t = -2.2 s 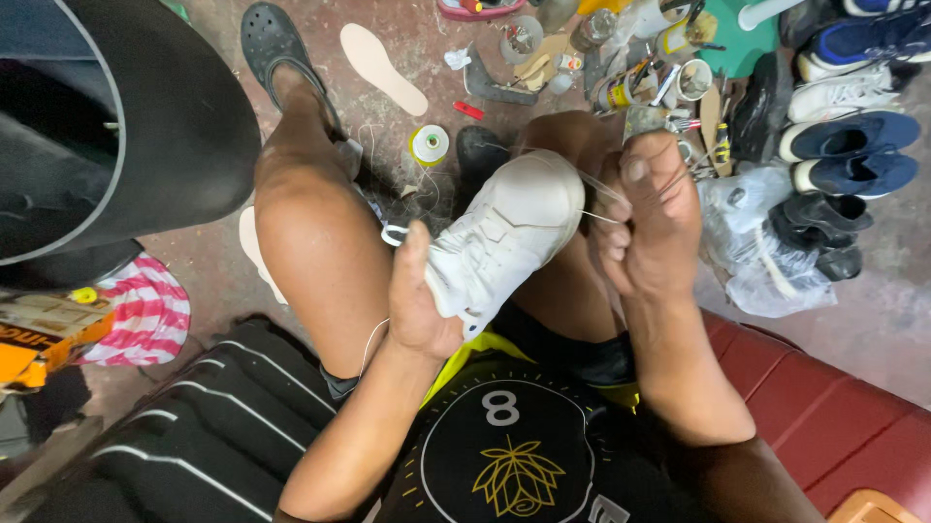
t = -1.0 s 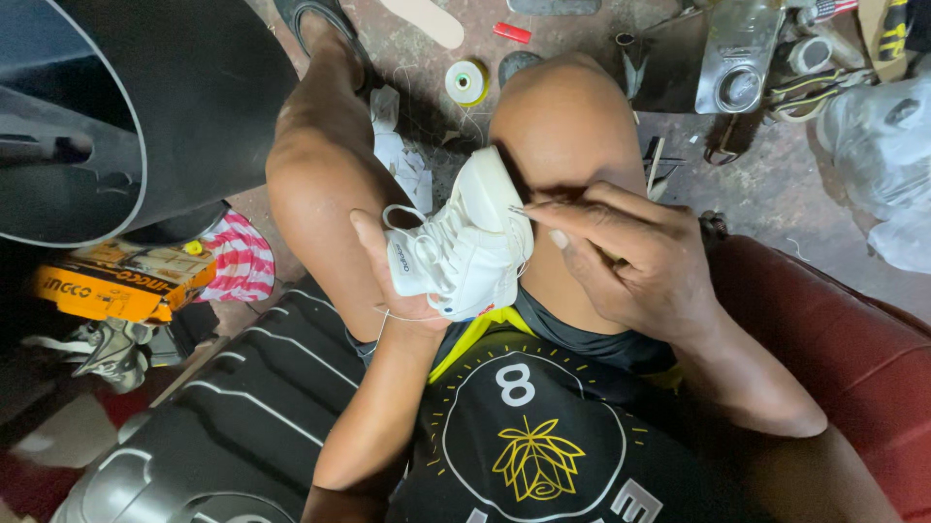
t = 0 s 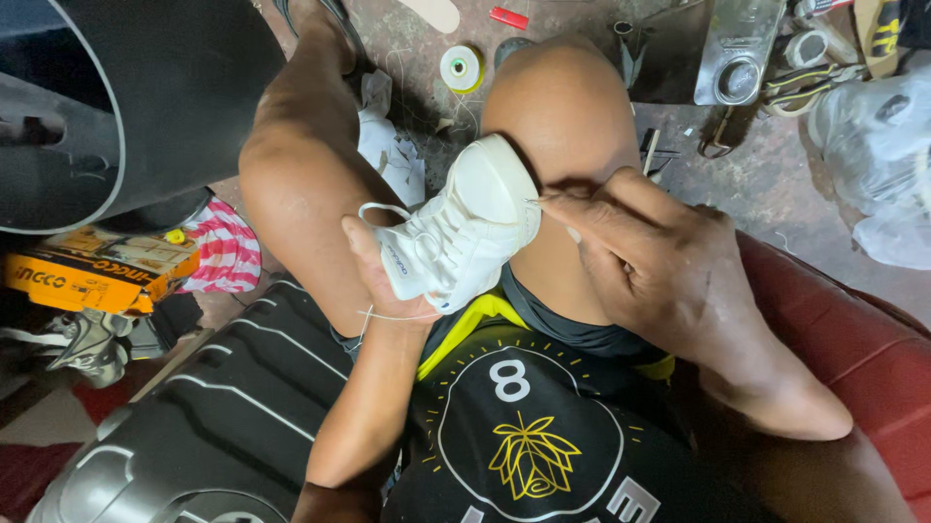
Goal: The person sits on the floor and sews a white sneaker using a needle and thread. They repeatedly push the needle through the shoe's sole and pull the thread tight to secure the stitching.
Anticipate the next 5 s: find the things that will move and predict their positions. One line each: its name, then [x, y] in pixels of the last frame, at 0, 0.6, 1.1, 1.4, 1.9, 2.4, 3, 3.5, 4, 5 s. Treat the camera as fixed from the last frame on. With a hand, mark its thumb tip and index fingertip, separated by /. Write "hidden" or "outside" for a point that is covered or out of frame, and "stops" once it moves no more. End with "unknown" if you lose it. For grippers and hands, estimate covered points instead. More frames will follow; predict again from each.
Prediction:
white sneaker: [463, 230] [468, 216] [467, 212] [466, 210] [464, 212] [474, 207] [476, 196] [482, 206] [491, 215] [490, 190]
wooden-handled sewing awl: [544, 200] [581, 199] [578, 199] [574, 198] [567, 195] [577, 229] [654, 245] [646, 233] [654, 253] [641, 208]
white sewing thread: [381, 317] [555, 206] hidden hidden hidden hidden [353, 287] [312, 331] hidden hidden
left hand: [340, 219]/[468, 188] [390, 272]/[448, 212] [421, 285]/[462, 204] [440, 293]/[470, 209] [442, 296]/[472, 215] [342, 248]/[420, 204] [293, 315]/[307, 328] [431, 285]/[422, 256] [413, 310]/[405, 307] [486, 270]/[487, 221]
right hand: [581, 227]/[553, 197] [612, 217]/[592, 192] [610, 222]/[585, 193] [604, 209]/[585, 189] [573, 200]/[582, 195] [493, 321]/[533, 245] [499, 218]/[520, 234] [494, 246]/[518, 254] [486, 256]/[508, 259] [532, 312]/[566, 261]

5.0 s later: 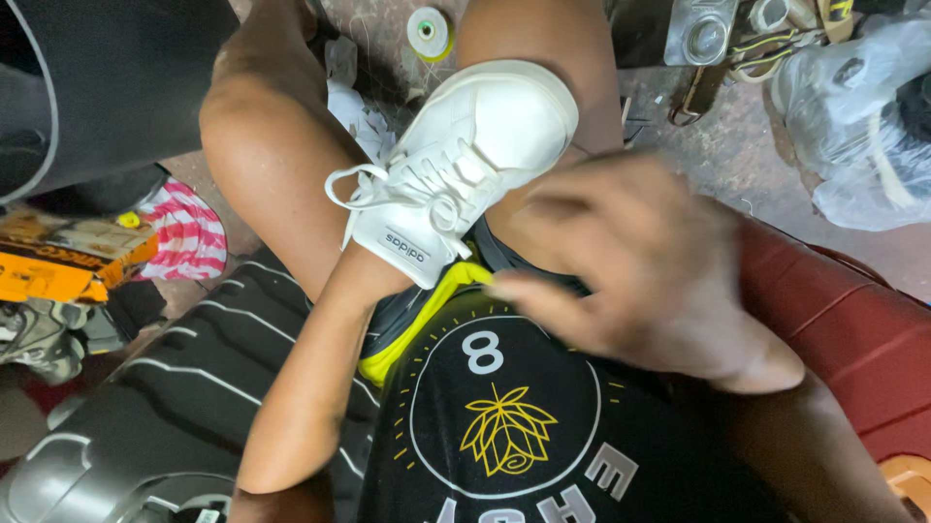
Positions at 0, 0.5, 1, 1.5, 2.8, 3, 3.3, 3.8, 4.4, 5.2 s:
white sneaker: [463, 163] [458, 155] [458, 153] [456, 155] [446, 156] [445, 156] [449, 158] [472, 151] [459, 130] [488, 114]
wooden-handled sewing awl: [612, 164] [606, 146] [587, 142] [577, 139] [563, 140] [577, 139] [579, 141] hidden hidden [584, 169]
white sewing thread: hidden hidden [368, 274] [363, 274] hidden hidden hidden [615, 116] [568, 152] [521, 120]
left hand: [461, 246]/[460, 196] [438, 232]/[440, 203] [440, 200]/[445, 171] [433, 201]/[442, 176] [424, 195]/[436, 169] [422, 195]/[433, 169] [415, 201]/[426, 175] [407, 230]/[426, 214] [538, 220]/[527, 183] [457, 91]/[466, 67]
right hand: [502, 277]/[534, 218] [616, 155]/[615, 132] [610, 149]/[608, 133] [608, 141]/[596, 133] [554, 151]/[594, 138] [556, 154]/[627, 143] [559, 151]/[644, 148] [647, 124]/[723, 121] [602, 187]/[677, 166] [517, 156]/[535, 121]

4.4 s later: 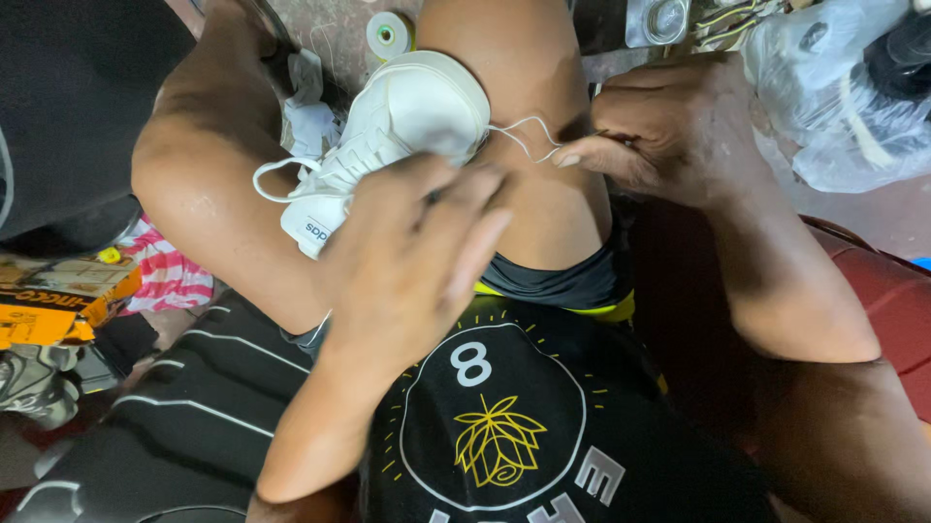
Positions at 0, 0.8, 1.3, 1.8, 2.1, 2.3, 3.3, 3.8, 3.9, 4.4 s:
white sneaker: [393, 131] [421, 111] [398, 118] [389, 132] [388, 135] [383, 137] [335, 152] stops
wooden-handled sewing awl: hidden [538, 154] [527, 106] [552, 87] [535, 104] [540, 96] [572, 129] [557, 111] [555, 108] [543, 94]
white sewing thread: [527, 137] [467, 110] [416, 88] [388, 85] [389, 89] [389, 89] [500, 147] [513, 110] [504, 120] [473, 141]
left hand: [490, 215]/[469, 179] [383, 90]/[389, 63] [356, 77]/[365, 37] [352, 88]/[368, 41] [356, 91]/[370, 41] [356, 92]/[370, 43] [491, 156]/[453, 47] [502, 169]/[424, 33] [503, 169]/[423, 32] [512, 165]/[403, 18]
right hand: [565, 170]/[639, 140] [468, 148]/[480, 110] [475, 105]/[496, 105] [500, 94]/[515, 102] [487, 106]/[494, 87] [497, 105]/[514, 111] [536, 166]/[537, 161] outside/[717, 8] [714, 5]/[715, 15] [509, 109]/[511, 56]

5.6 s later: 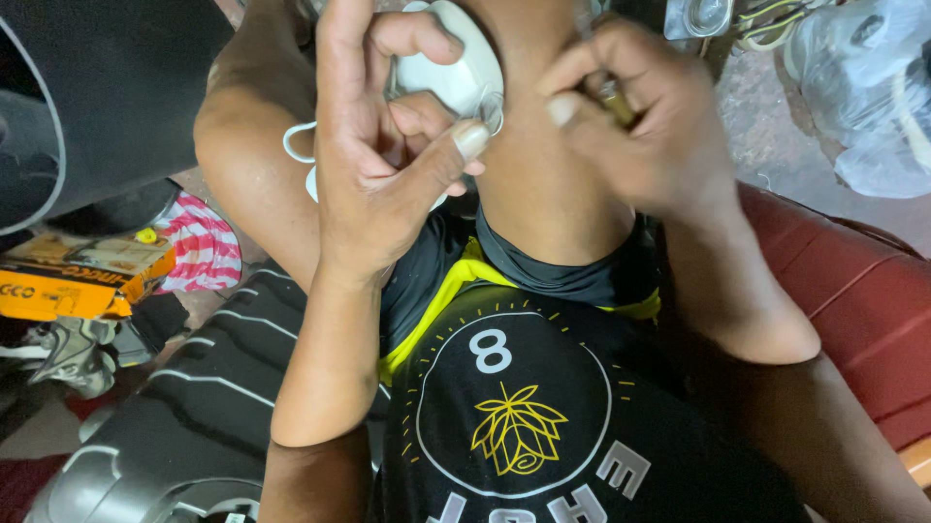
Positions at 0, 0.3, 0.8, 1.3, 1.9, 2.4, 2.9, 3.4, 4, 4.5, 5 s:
white sneaker: [433, 90] [437, 91] [438, 80] [386, 135] [384, 133] [387, 133] [373, 143] [359, 154] [426, 138] [422, 145] [421, 148]
wooden-handled sewing awl: [611, 93] [560, 109] [619, 100] [604, 150] [578, 94] [555, 44] [539, 98] [525, 143] hidden hidden [545, 95]
white sewing thread: [492, 110] [491, 109] [548, 108] [530, 142] [533, 118] [522, 143] [520, 73] [526, 160] [550, 85] [334, 253] [361, 265]
left hand: [480, 133]/outside [477, 124]/outside [476, 117]/outside [521, 161]/[496, 29] [540, 176]/[489, 22] [537, 190]/[476, 6] [536, 181]/[470, 23] [500, 183]/[452, 68] [420, 296]/[381, 265] [318, 266]/[319, 254] [299, 300]/[301, 325]
right hand: [553, 112]/[556, 96] [513, 103]/[530, 104] [610, 146]/[596, 139] [517, 169]/[541, 133] [619, 101]/[625, 68] [515, 72]/[479, 22] [708, 4]/outside [590, 126]/[576, 83] [490, 137]/[515, 49] [483, 125]/[496, 42] [478, 115]/[487, 25]

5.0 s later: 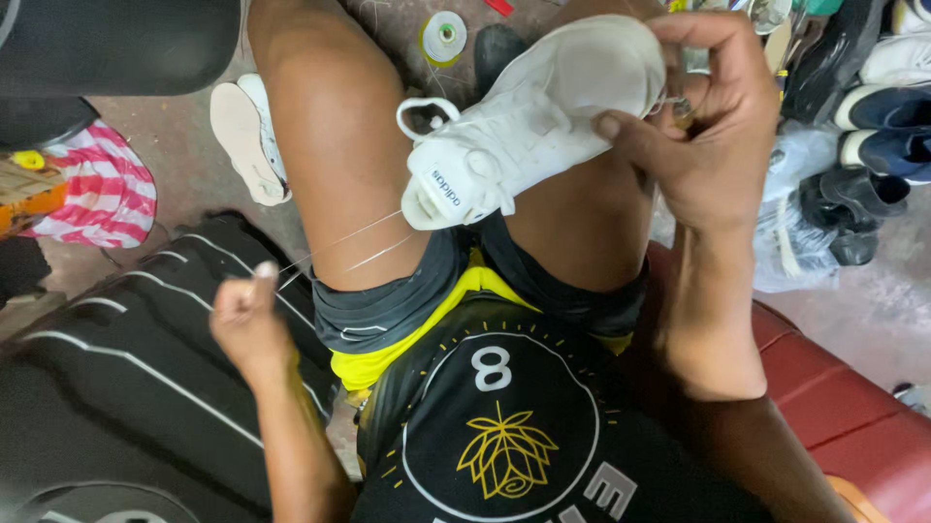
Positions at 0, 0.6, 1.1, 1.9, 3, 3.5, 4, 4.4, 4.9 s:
white sneaker: [531, 123] [541, 125] [581, 157] [533, 147] [478, 162] [480, 168] [441, 214] [437, 214] [458, 221]
wooden-handled sewing awl: [681, 108] [686, 133] [730, 128] [667, 150] [646, 154] [669, 126] [705, 179] [636, 199] [633, 213]
white sewing thread: [342, 241] [332, 232] [351, 239] [351, 231] [349, 238] [356, 237] [437, 232] [513, 228] [623, 221]
left hand: [260, 263]/[255, 292] [468, 197]/[477, 177] [262, 236]/[267, 272] [473, 209]/[475, 189] [439, 213]/[429, 184] [441, 234]/[434, 184] [392, 279]/[384, 229] [400, 277]/[386, 217] [413, 276]/[413, 235]
right hand: [600, 109]/[658, 30] [617, 126]/[682, 63] [671, 144]/[706, 93] [602, 154]/[653, 98] [573, 175]/[612, 130] [624, 131]/[628, 106] [651, 180]/[655, 168] [591, 190]/[604, 176] [630, 244]/[624, 246]

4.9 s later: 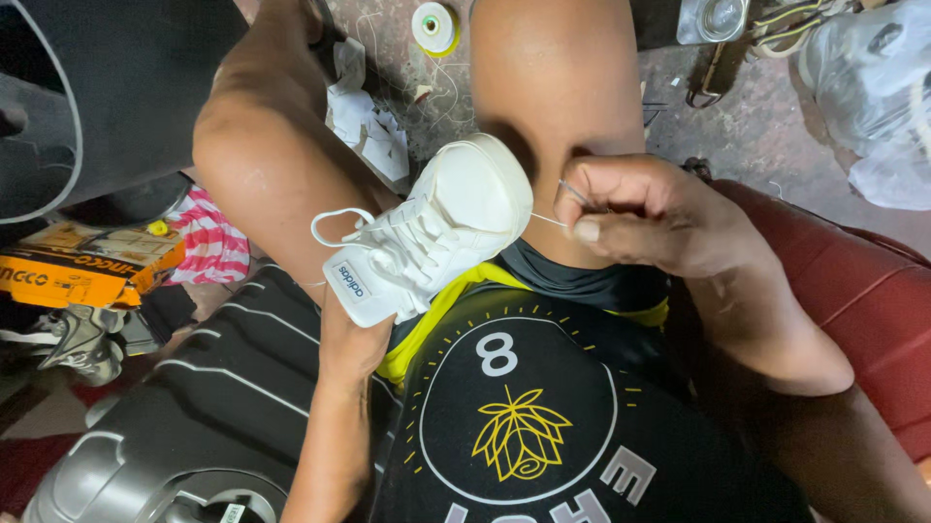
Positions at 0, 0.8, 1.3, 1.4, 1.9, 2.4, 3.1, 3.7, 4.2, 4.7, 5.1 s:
white sneaker: [436, 230] [460, 225] [476, 222] [479, 209] [469, 222] [467, 220] [466, 217] [461, 207] [450, 195] [431, 200] [435, 191]
wooden-handled sewing awl: [579, 198] [584, 176] [609, 133] [612, 120] [810, 125] [551, 207] [556, 201] [562, 187] [564, 173] [546, 174] [582, 169]
white sewing thread: [547, 219] [337, 251] [341, 262] [341, 264] [596, 167] [623, 154] stops
left hand: [402, 291]/[396, 253] [452, 289]/[446, 267] [386, 288]/[451, 224] [386, 247]/[467, 199] [349, 178]/[472, 166] [347, 172]/[478, 164] [344, 172]/[478, 160] [337, 192]/[461, 163] [395, 257]/[433, 174] [416, 269]/[445, 181] [396, 225]/[441, 161]
right hand: [580, 233]/[577, 235] [531, 172]/[553, 194] [572, 135]/[588, 178] [577, 126]/[593, 169] [878, 64]/[786, 93] [579, 224]/[562, 198] [587, 224]/[565, 196] [607, 211]/[575, 180] [603, 188]/[574, 164] [571, 184]/[559, 172] [556, 167]/[568, 163]

